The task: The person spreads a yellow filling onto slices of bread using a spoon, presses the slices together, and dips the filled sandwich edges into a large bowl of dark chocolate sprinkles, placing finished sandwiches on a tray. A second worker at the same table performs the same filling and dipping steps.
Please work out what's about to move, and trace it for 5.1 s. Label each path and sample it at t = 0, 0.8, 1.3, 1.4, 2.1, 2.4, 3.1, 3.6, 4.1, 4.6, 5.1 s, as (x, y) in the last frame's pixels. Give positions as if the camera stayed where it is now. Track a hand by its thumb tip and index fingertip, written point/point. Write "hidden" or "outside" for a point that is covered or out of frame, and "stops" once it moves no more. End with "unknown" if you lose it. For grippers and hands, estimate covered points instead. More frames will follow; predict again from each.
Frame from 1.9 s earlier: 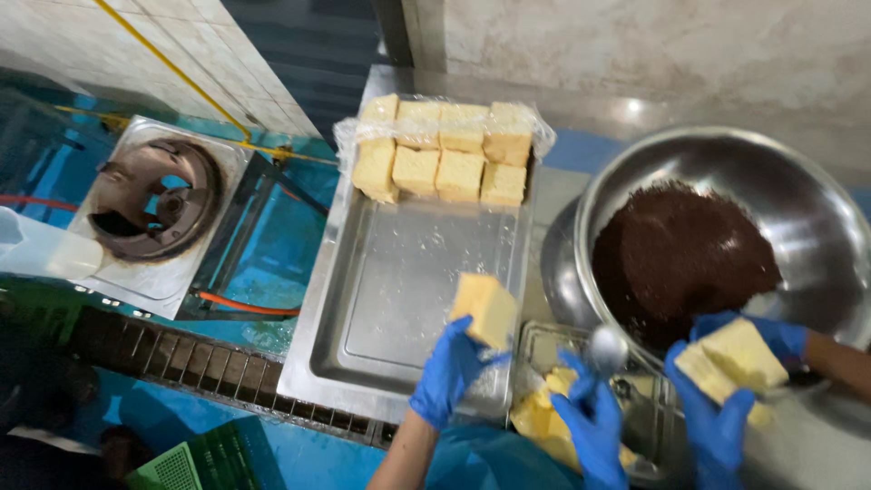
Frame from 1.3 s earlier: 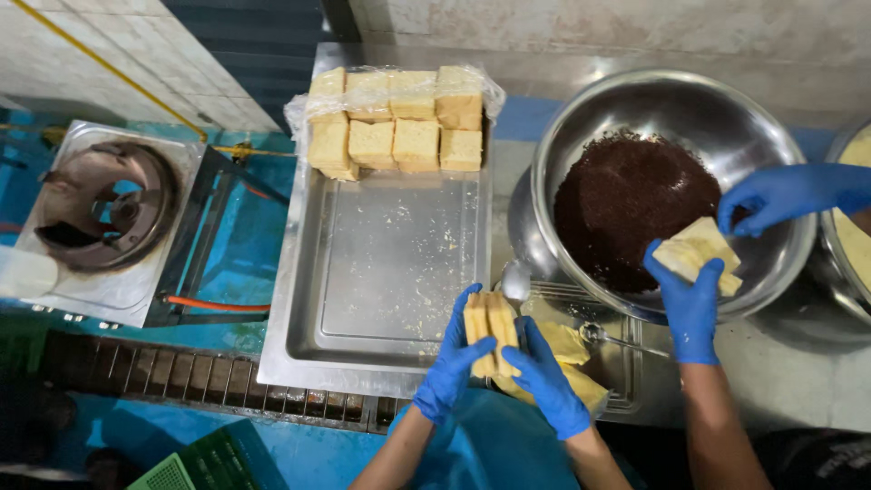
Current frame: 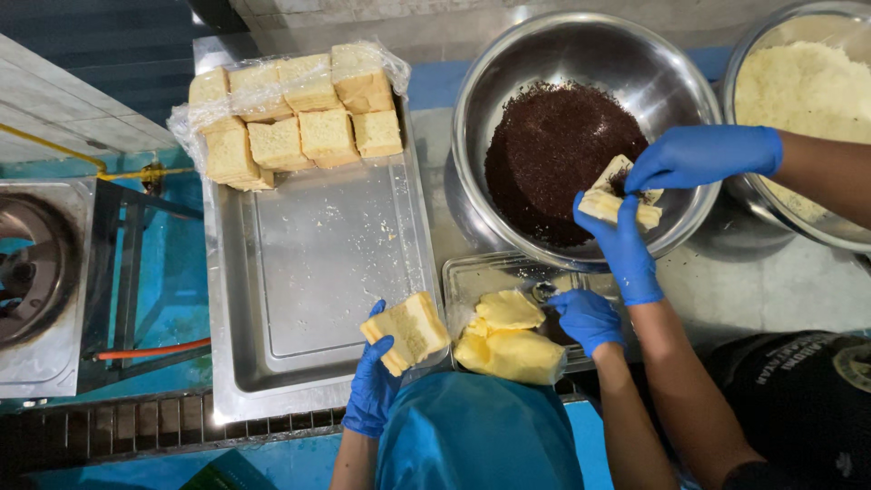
metal spreading spoon: (547, 308) (476, 313) (460, 323) (457, 312) (542, 309) (533, 300) (445, 333) (461, 356) (549, 314) (536, 317) (453, 316)
split piece of white bread: (407, 332) (405, 325) (428, 326) (434, 328) (414, 322) (414, 325) (420, 326) (431, 334) (402, 314) (393, 314) (408, 312)
left hand: (389, 340)/(383, 304) (396, 335)/(371, 296) (416, 335)/(418, 308) (420, 339)/(424, 312) (395, 335)/(403, 312) (399, 339)/(407, 315) (405, 337)/(415, 310) (415, 337)/(424, 309) (382, 324)/(373, 288) (359, 324)/(359, 294) (365, 318)/(381, 292)
right hand: (634, 201)/(591, 187) (605, 219)/(565, 205) (624, 207)/(584, 191) (631, 208)/(588, 191) (549, 317)/(538, 307) (542, 310)/(532, 301) (492, 350)/(465, 337) (507, 366)/(475, 354) (561, 321)/(549, 311) (552, 326)/(540, 313) (497, 342)/(479, 323)

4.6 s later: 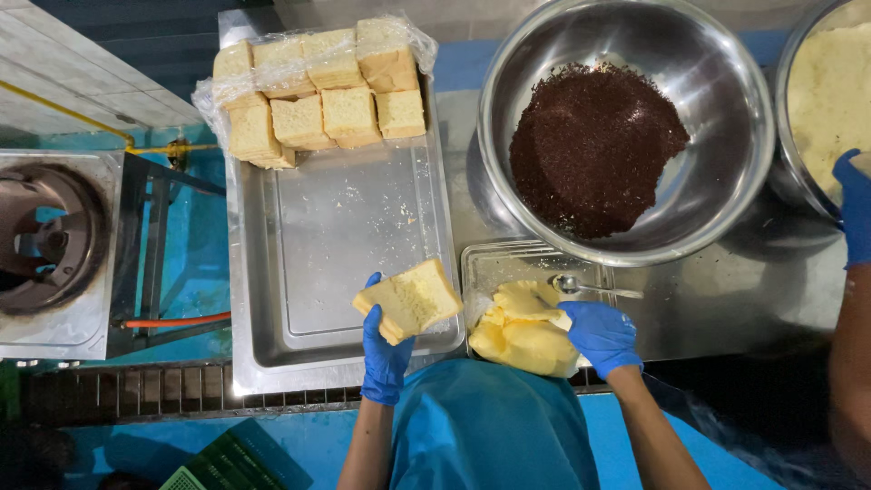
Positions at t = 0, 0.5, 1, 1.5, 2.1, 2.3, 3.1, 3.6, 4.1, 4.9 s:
metal spreading spoon: (555, 309) (471, 305) (446, 305) (437, 321) (551, 301) (508, 313) (445, 320) (465, 348) (478, 359) (548, 347)
split piece of white bread: (410, 299) (424, 298) (444, 297) (434, 294) (425, 294) (421, 291) (443, 294) (447, 305) (449, 284) (640, 284)
left hand: (376, 308)/(376, 277) (382, 302)/(399, 276) (394, 296)/(418, 269) (382, 295)/(406, 267) (370, 300)/(393, 272) (368, 298)/(390, 271) (389, 295)/(415, 265) (390, 301)/(416, 272) (388, 282)/(416, 253) (561, 247)/(598, 240)
right hand: (572, 319)/(560, 305) (515, 333)/(498, 313) (497, 340)/(464, 311) (474, 347)/(446, 324) (557, 316)/(554, 300) (548, 326)/(533, 318) (497, 342)/(467, 322) (516, 370)/(484, 346) (529, 377)/(509, 360) (545, 345)/(542, 336)

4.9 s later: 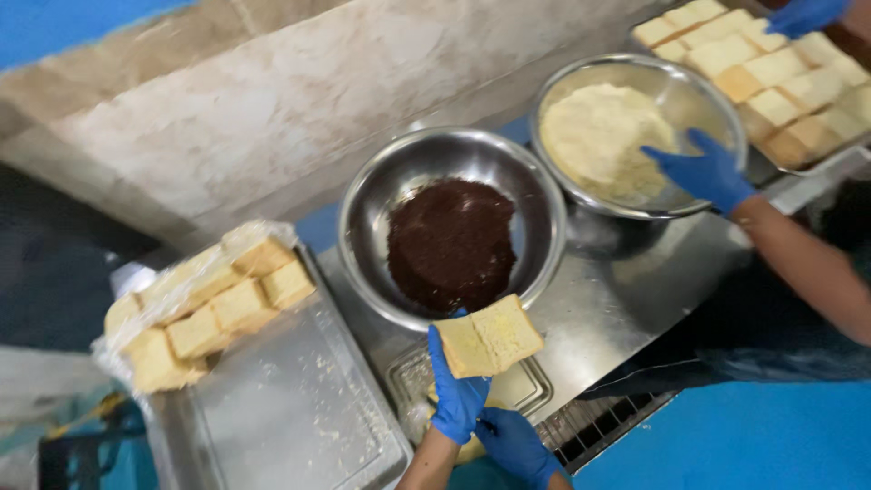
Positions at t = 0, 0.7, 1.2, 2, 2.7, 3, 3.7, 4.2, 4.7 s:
metal spreading spoon: (485, 425) (443, 413) (435, 411) (421, 409) (417, 400) (423, 363) (386, 370) (382, 371) (475, 369)
split piece of white bread: (487, 338) (528, 319) (546, 292) (402, 280) stops
split piece of white bread: (242, 308) (242, 308) (242, 308) (242, 308) (242, 299) (317, 347) (405, 407) (402, 423) (362, 455)
left hand: (432, 336)/(462, 315) (466, 312)/(494, 292) (507, 272)/(525, 263) (245, 308)/(181, 301) (241, 306)/(180, 290) (270, 354)/(295, 338) (394, 418)/(373, 395) (366, 434)/(354, 403) (319, 466)/(328, 445)
right hand: (480, 424)/(476, 417) (522, 360)/(508, 339) (524, 321)/(527, 281) (456, 324)/(426, 315) (461, 246)/(458, 248) (467, 253)/(453, 251) (405, 415)/(402, 398) (403, 412)/(404, 411) (497, 378)/(484, 371)

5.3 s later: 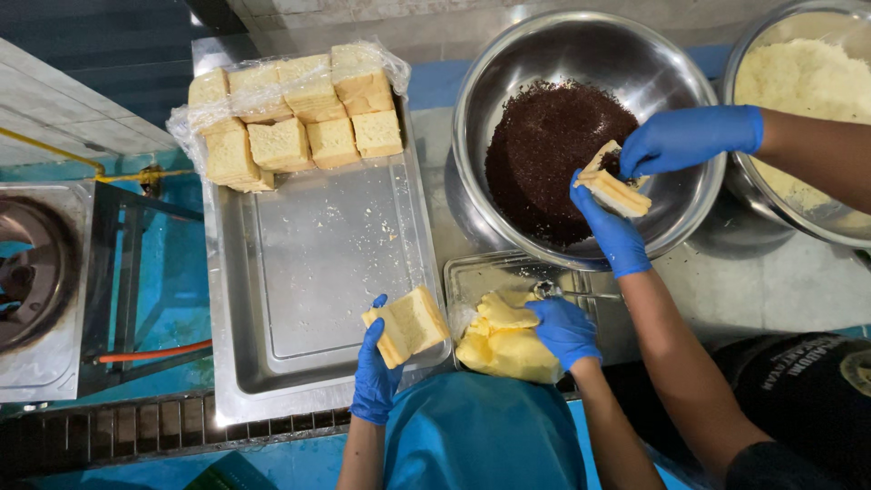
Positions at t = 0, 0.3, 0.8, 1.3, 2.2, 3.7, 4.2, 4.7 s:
metal spreading spoon: (531, 301) (531, 296) (468, 310) (458, 312) (503, 328) (532, 314) (466, 326) (431, 311)
split piece of white bread: (406, 325) (398, 327) (405, 320) (434, 321) (410, 311) (406, 307) (403, 305) (425, 304)
left hand: (379, 322)/(383, 298) (371, 324)/(373, 298) (380, 321)/(373, 293) (415, 317)/(407, 290) (371, 311)/(378, 284) (357, 312)/(375, 287) (356, 316)/(371, 287) (373, 316)/(389, 284)
right hand: (533, 319)/(525, 302) (542, 306)/(529, 295) (513, 334)/(496, 317) (512, 350)/(480, 323) (537, 333)/(523, 330) (559, 329)/(542, 309) (509, 344)/(490, 328) (483, 352)/(452, 324)

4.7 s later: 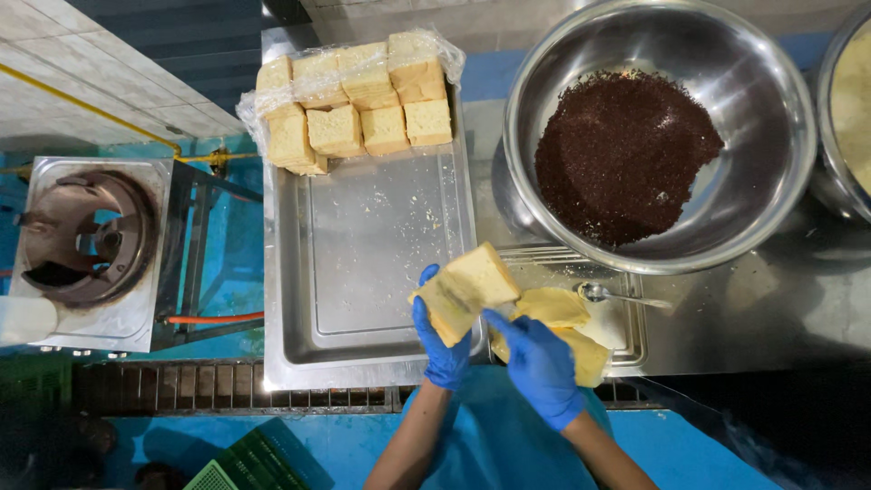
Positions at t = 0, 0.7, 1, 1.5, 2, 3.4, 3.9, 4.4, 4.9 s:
metal spreading spoon: (470, 299) (476, 306) (483, 294) (475, 311) (468, 329) (565, 316) (587, 330) (591, 310) (575, 309)
split piece of white bread: (464, 293) (459, 294) (457, 294) (455, 294) (458, 298) (545, 267) (763, 285) outside (669, 191)
left hand: (413, 300)/(430, 270) (420, 301)/(426, 271) (421, 306)/(427, 277) (418, 304)/(425, 274) (414, 307)/(426, 274) (466, 251)/(497, 226) (579, 236)/(621, 220) (656, 238)/(687, 220) (686, 230)/(679, 193)
right hand: (520, 345)/(490, 314) (533, 343)/(503, 310) (530, 339)/(503, 306) (526, 345)/(500, 313) (515, 357)/(487, 337) (592, 354)/(585, 334) (598, 349)/(594, 330) (686, 288)/(667, 257) (607, 273)/(599, 240)

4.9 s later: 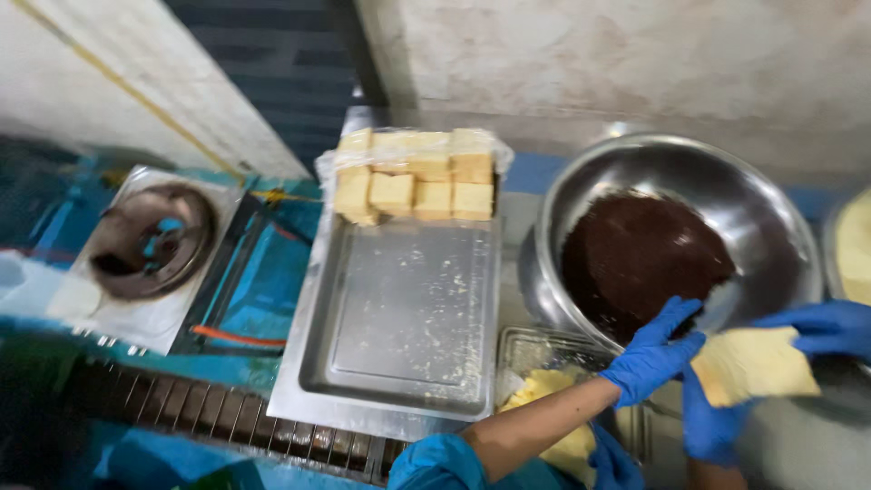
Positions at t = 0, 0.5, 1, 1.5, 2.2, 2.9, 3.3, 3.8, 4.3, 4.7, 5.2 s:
metal spreading spoon: (582, 391) (569, 389) (560, 377) (508, 313) (482, 388) (516, 340) (546, 336) (579, 376) (588, 397) (559, 391) (494, 369)
split piece of white bread: (392, 192) (392, 192) (392, 191) (499, 355) (486, 374) (495, 381) (501, 391) (452, 378) (456, 381) (451, 378) (470, 379)
left hand: (692, 334)/(688, 300) (409, 195)/(394, 164) (411, 203)/(404, 171) (499, 365)/(495, 320) (462, 358)/(489, 349) (501, 384)/(490, 344) (488, 385)/(496, 358) (449, 372)/(434, 350) (454, 378)/(438, 348) (446, 378)/(435, 347) (462, 381)/(448, 341)
right hand: (616, 362)/(612, 330) (640, 311)/(625, 284) (634, 306)/(629, 283) (530, 358)/(508, 361) (497, 396)/(502, 361) (501, 389)/(510, 357) (524, 388)/(521, 373) (583, 395)/(580, 377) (622, 309)/(630, 291) (579, 408)/(572, 395) (543, 413)/(518, 383)

